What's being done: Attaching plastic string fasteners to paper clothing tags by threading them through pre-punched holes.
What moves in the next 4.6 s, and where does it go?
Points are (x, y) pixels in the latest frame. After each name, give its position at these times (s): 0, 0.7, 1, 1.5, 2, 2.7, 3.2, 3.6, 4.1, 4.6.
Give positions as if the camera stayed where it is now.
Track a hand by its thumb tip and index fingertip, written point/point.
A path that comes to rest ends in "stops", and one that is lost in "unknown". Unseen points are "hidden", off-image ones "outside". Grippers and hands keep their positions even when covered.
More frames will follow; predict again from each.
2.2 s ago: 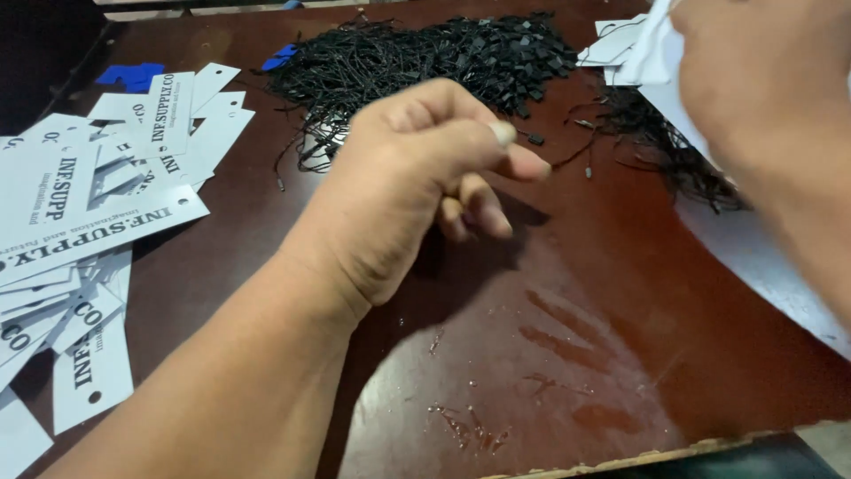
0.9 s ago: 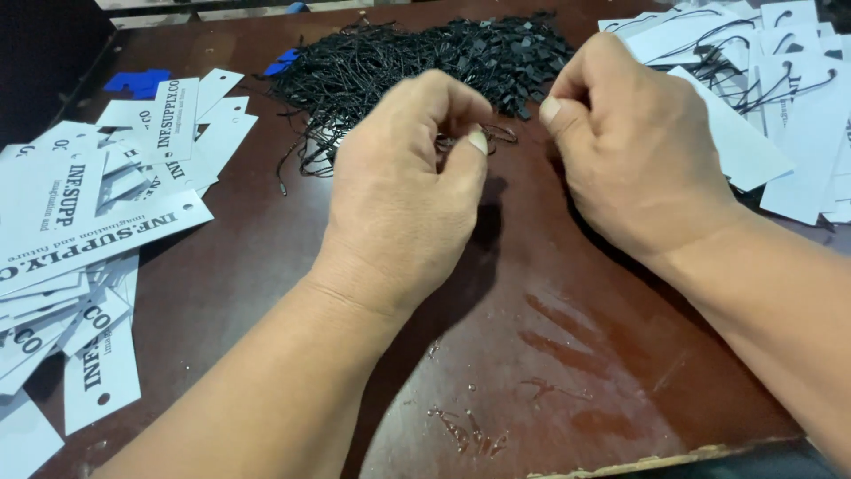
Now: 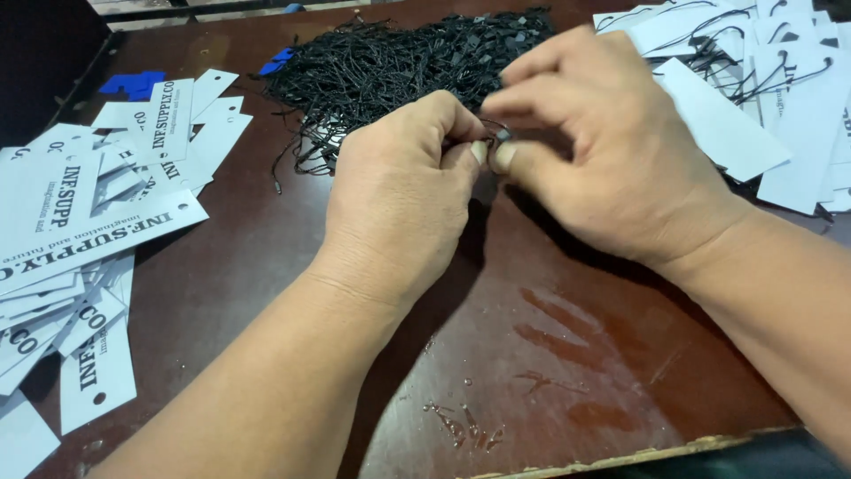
white printed paper tag: (59, 197) (59, 197) (59, 197) (59, 197) (59, 197) (59, 197) (59, 197) (56, 179) (53, 155) (49, 130)
white printed paper tag: (101, 239) (101, 239) (101, 239) (101, 239) (101, 239) (101, 239) (101, 239) (101, 239) (101, 239) (95, 205)
black string fastener: (495, 136) (529, 106) (501, 153) (482, 144) (481, 137) (489, 128) (537, 155) stops
left hand: (473, 153)/(482, 155) (459, 148)/(471, 156) (478, 130)/(464, 131) (483, 112)/(473, 102) (467, 140)/(493, 125) (474, 137)/(491, 126) (399, 91)/(392, 71) (205, 159)/(179, 169) (144, 139)/(68, 116) (63, 58)/(48, 87)
right hand: (501, 154)/(486, 112) (615, 64)/(603, 80) (554, 92)/(545, 44) (480, 162)/(476, 148) (480, 149)/(490, 153) (492, 133)/(496, 149) (584, 62)/(587, 82) (576, 71)/(580, 84) (574, 75)/(581, 93) (570, 81)/(574, 99)

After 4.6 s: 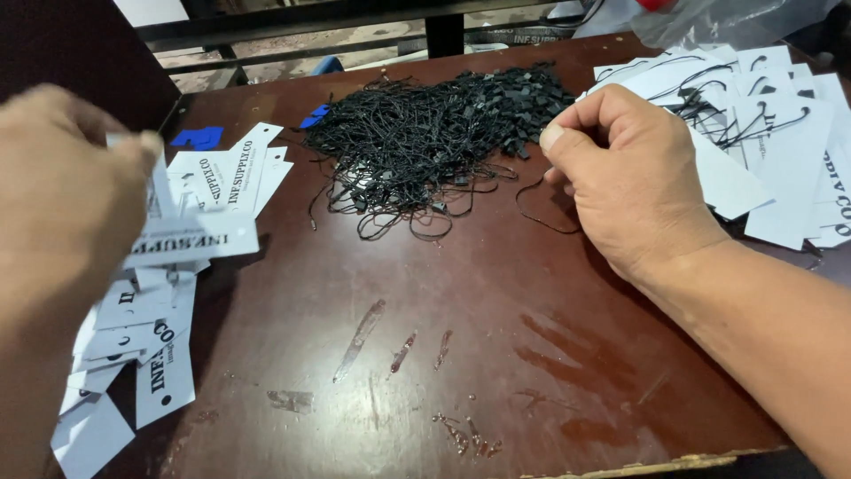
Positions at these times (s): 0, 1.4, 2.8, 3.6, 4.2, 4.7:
white printed paper tag: (144, 184) (519, 234) (471, 236) (539, 233) (494, 246) (545, 241)
white printed paper tag: (173, 241) (200, 258) stops
black string fastener: (528, 200) (503, 165) (497, 172) hidden hidden hidden
left hand: (155, 128)/(142, 150) (500, 170)/(512, 162) (490, 166)/(501, 173) (489, 174)/(485, 192) (477, 173)/(483, 191) (484, 176)/(485, 192)
right hand: (553, 137)/(555, 152) (513, 160)/(516, 177) (487, 178)/(507, 181) (502, 168)/(496, 193) (498, 188)/(501, 192) (505, 182)/(499, 196)

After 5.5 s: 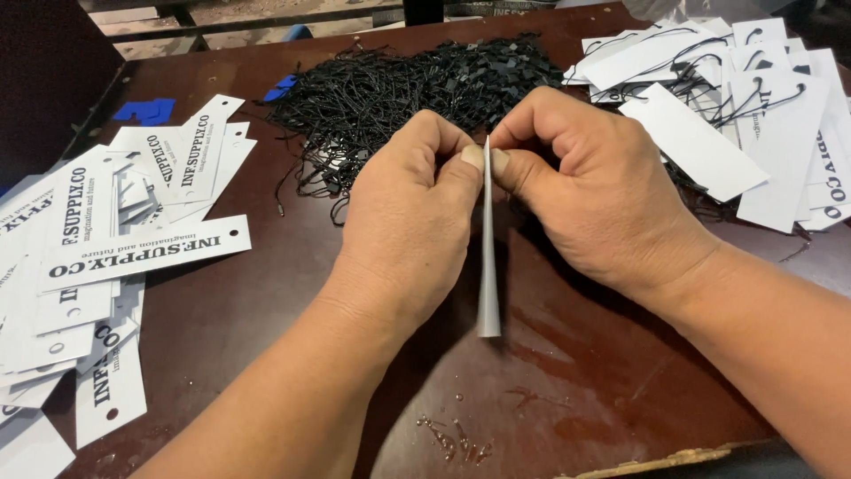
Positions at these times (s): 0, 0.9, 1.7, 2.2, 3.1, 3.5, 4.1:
white printed paper tag: (489, 239) (517, 176) (532, 128) (601, 73) (609, 76) stops
black string fastener: hidden (486, 127) (560, 71) (604, 38) hidden hidden hidden
black string fastener: hidden hidden hidden hidden hidden (424, 184) (438, 172)
left hand: (475, 153)/(474, 179) (424, 139)/(424, 148) (355, 123)/(356, 126) (469, 159)/(473, 167) (391, 150)/(418, 145) (356, 174)/(378, 156) (377, 179)/(387, 173)
right hand: (484, 155)/(496, 166) (529, 144)/(498, 126) (559, 127)/(557, 89) (607, 81)/(635, 25) (491, 152)/(462, 142) (429, 168)/(435, 180) (461, 136)/(469, 147)

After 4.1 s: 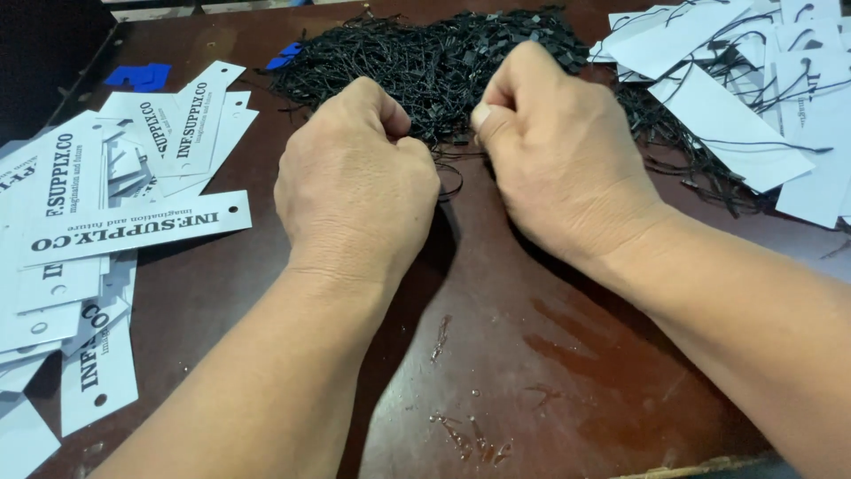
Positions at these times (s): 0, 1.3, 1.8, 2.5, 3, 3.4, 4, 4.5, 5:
black string fastener: (459, 149) (488, 119) (510, 124) (507, 139) (515, 128) (488, 142) (502, 140) (530, 136) (505, 131)
left hand: (393, 154)/(404, 147) (484, 138)/(500, 85) (486, 140)/(503, 137) (470, 155)/(478, 161) (467, 155)/(479, 161) (466, 156)/(486, 159) (478, 152)/(485, 156) (466, 149)/(485, 157) (493, 137)/(507, 127)
right hand: (487, 109)/(495, 122) (500, 87)/(488, 79) (528, 61)/(542, 61) (549, 121)/(529, 103) (570, 85)/(562, 103) (495, 162)/(493, 148) (524, 129)/(508, 93) (571, 115)/(547, 133) (518, 138)/(508, 127)

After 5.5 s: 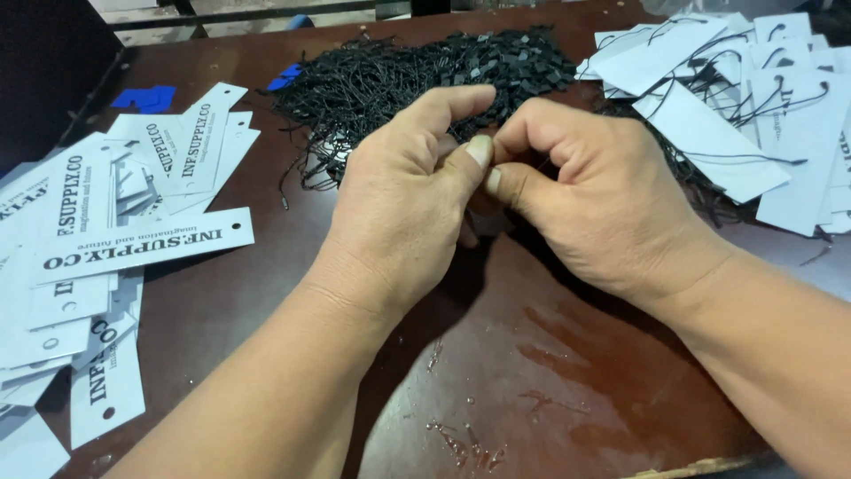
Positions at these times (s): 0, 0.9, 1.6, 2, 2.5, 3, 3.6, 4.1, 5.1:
white printed paper tag: (142, 245) (142, 245) (233, 140) (479, 222) (489, 229) (490, 230) (572, 182) (584, 208) (565, 129)
black string fastener: (489, 157) (516, 119) (531, 134) (541, 137) (523, 134) (519, 149) hidden hidden (574, 57)
left hand: (485, 146)/(500, 98) (477, 118)/(465, 157) (244, 134)/(198, 155) (475, 166)/(482, 147) (489, 159)/(509, 145) (495, 156)/(504, 154) (486, 152)/(487, 171) (477, 155)/(471, 181) (346, 107)/(338, 118)
right hand: (488, 173)/(486, 180) (509, 143)/(513, 167) (523, 137)/(523, 162) (526, 136)/(525, 155) (521, 139)/(524, 156) (519, 161)/(516, 177) (514, 173)/(508, 182) (558, 104)/(500, 178) (603, 92)/(604, 116)

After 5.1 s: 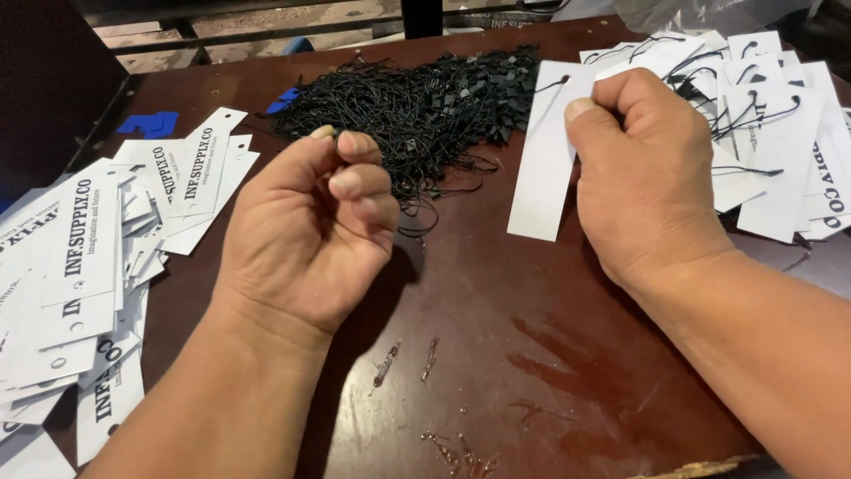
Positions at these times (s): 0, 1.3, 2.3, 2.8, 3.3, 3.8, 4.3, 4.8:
white printed paper tag: (545, 152) (772, 78) (746, 104) stops
black string fastener: (549, 87) (744, 44) (715, 68) stops
black string fastener: hidden hidden (421, 197) (437, 192) (462, 169) (492, 158) (464, 165) (490, 152)
left hand: (340, 134)/(332, 145) (337, 140)/(328, 140) (399, 205)/(409, 196) (361, 189)/(372, 165) (428, 195)/(439, 191) (437, 159)/(439, 167) (440, 163)/(448, 171) (439, 156)/(441, 161)
right hand: (584, 113)/(585, 136) (812, 29)/(814, 49) (441, 206)/(432, 194) (456, 194)/(465, 198) (495, 153)/(482, 156) (606, 103)/(583, 90) (478, 174)/(469, 175) (597, 104)/(590, 110)

